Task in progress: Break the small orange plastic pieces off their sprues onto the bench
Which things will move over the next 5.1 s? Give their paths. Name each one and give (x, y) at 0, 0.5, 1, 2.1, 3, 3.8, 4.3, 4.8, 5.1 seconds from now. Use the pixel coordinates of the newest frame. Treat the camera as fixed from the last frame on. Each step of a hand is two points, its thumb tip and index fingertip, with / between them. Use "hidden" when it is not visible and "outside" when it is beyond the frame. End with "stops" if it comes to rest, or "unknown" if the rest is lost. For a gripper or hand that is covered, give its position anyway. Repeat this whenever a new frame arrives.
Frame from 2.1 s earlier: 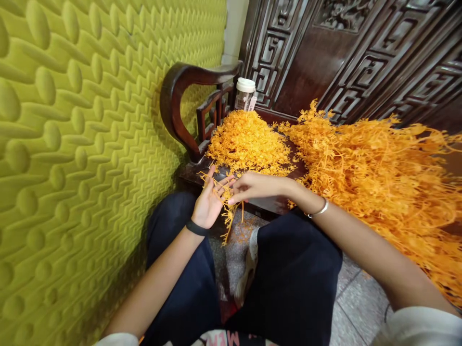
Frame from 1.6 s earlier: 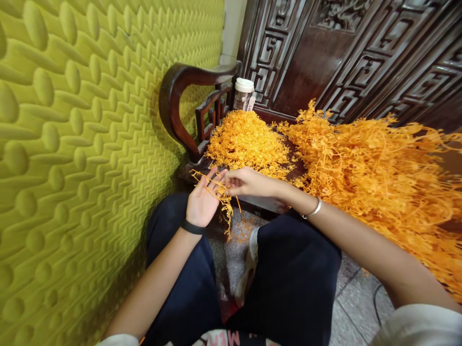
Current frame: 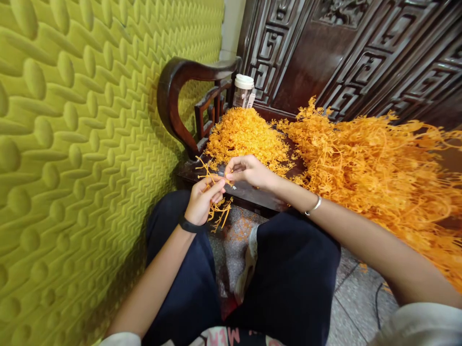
orange branched plastic sprue: (218, 197) (220, 208) (229, 200) (227, 203) (227, 190) (225, 201) (222, 199) (219, 200) (217, 196)
left hand: (226, 182)/(225, 182) (225, 186)/(234, 177) (231, 186)/(233, 175) (224, 176)/(231, 180) (230, 178)/(231, 183) (237, 183)/(236, 185) (232, 182)/(235, 178) (227, 184)/(232, 180) (227, 181)/(230, 176)
right hand: (224, 180)/(227, 178) (266, 135)/(270, 135) (261, 142)/(266, 120) (223, 178)/(231, 179) (230, 185)/(235, 180) (238, 183)/(239, 181) (237, 174)/(239, 173) stops

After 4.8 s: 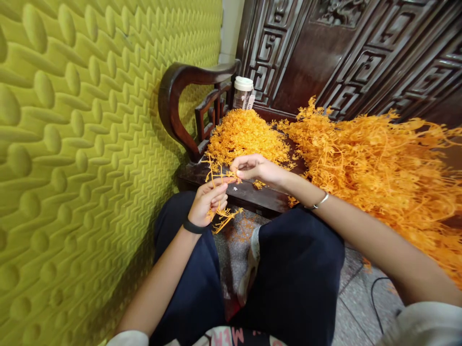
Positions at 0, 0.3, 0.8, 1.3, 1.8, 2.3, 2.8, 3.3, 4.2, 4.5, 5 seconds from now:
orange branched plastic sprue: (220, 201) (219, 197) (218, 197) (218, 199) (224, 202) (230, 167) (228, 178) (228, 184) (229, 180) (230, 179) (225, 181)
left hand: (228, 185)/(233, 181) (228, 183)/(231, 177) (222, 183)/(224, 179) (214, 176)/(228, 174) (220, 178)/(238, 179) (219, 130)/(241, 132) (224, 143)/(242, 149) (245, 161)/(247, 167) (252, 167)/(250, 166) (251, 161)/(250, 162) (247, 165)/(248, 163)
right hand: (235, 177)/(237, 176) (235, 174)/(237, 173) (241, 159)/(242, 159) (285, 143)/(292, 139) (275, 143)/(277, 135) (250, 124)/(253, 135) (233, 175)/(235, 173) (245, 158)/(244, 158) (246, 164)/(254, 162) (246, 158)/(253, 158) (249, 162)/(252, 164)

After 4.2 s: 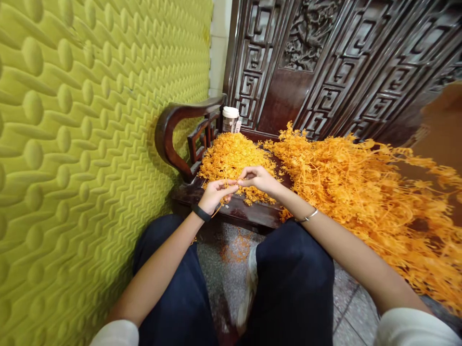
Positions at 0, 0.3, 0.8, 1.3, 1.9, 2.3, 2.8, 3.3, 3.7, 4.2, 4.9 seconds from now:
orange branched plastic sprue: (220, 200) (220, 199) (216, 201) (215, 202) (221, 206) (219, 197) (217, 203) (212, 207) (215, 203) stops
left hand: (240, 187)/(239, 186) (238, 182)/(238, 182) (235, 185)/(237, 184) (233, 187)/(236, 187) (237, 194)/(246, 190) (221, 182)/(237, 180) (217, 179)/(229, 171) (220, 181)/(226, 172) (223, 178)/(226, 184) (230, 185)/(229, 187) (234, 186)/(234, 192)
right hand: (234, 185)/(242, 182) (233, 179)/(241, 178) (237, 183)/(240, 184) (237, 184)/(240, 184) (248, 168)/(250, 165) (250, 168)/(255, 152) (231, 201)/(223, 196) (223, 196)/(220, 198) (228, 177)/(232, 178) (233, 176)/(230, 174) (229, 181)/(237, 184)

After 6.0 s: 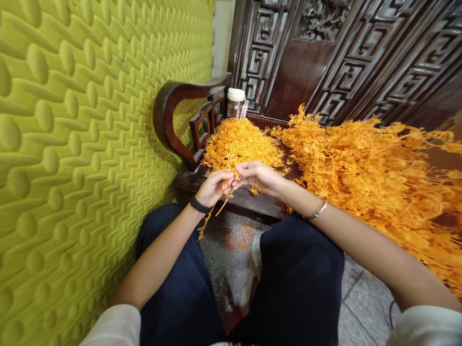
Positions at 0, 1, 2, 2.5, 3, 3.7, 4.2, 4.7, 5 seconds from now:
orange branched plastic sprue: (223, 193) (219, 191) (224, 193) (247, 217) (264, 188) (256, 180) (258, 191) (254, 223) (251, 221)
left hand: (233, 175)/(226, 187) (219, 167)/(224, 176) (204, 155)/(228, 168) (205, 156)/(226, 164) (219, 163)/(235, 166) (211, 158)/(246, 169) (211, 157)/(239, 170) (205, 158)/(221, 163) (206, 159)/(221, 163)
right hand: (232, 169)/(237, 178) (255, 147)/(260, 152) (243, 201)/(232, 199) (246, 177)/(243, 183) (257, 153)/(252, 154) (257, 153)/(252, 149) (251, 172)/(242, 170) (247, 200)/(236, 203) (246, 200)/(236, 204)

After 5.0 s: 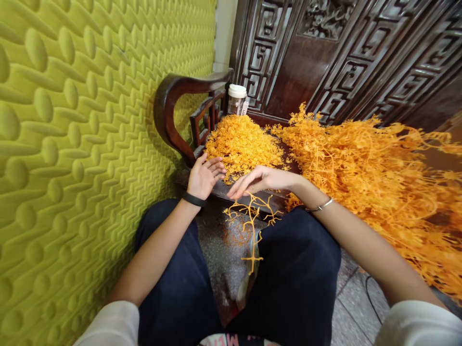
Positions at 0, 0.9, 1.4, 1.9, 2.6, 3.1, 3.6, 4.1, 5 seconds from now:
orange branched plastic sprue: (251, 217) (240, 213) (240, 217) hidden hidden hidden hidden hidden hidden
left hand: (206, 155)/(221, 160) (208, 156)/(220, 160) (207, 156)/(220, 160) (207, 156)/(220, 160) (207, 156)/(220, 160) (206, 156)/(219, 159) (207, 155)/(219, 160) (235, 184)/(234, 187) (238, 188)/(240, 187)
right hand: (246, 196)/(237, 200) (246, 194)/(236, 196) (246, 197)/(236, 200) (245, 198)/(237, 202) (246, 199)/(237, 203) (246, 197)/(238, 201) (241, 182)/(231, 177) (265, 163)/(273, 152) (260, 165)/(263, 154)

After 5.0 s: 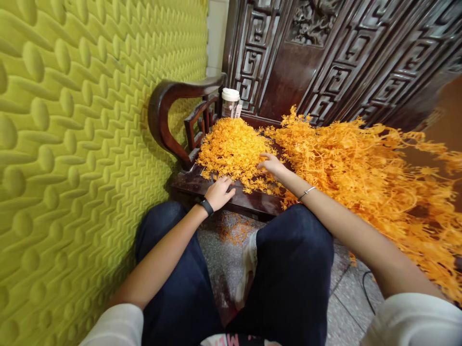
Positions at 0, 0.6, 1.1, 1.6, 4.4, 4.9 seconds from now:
orange plastic sprue full of small pieces: hidden hidden (338, 167) (394, 118) hidden hidden
left hand: (234, 190)/(236, 189) (239, 186)/(239, 190) (239, 186)/(240, 190) (244, 189)/(245, 193) (410, 203)/(385, 140) (387, 226)/(376, 189)
right hand: (255, 166)/(257, 156) (269, 156)/(267, 141) (331, 145)/(324, 145) (448, 54)/(453, 56) unknown

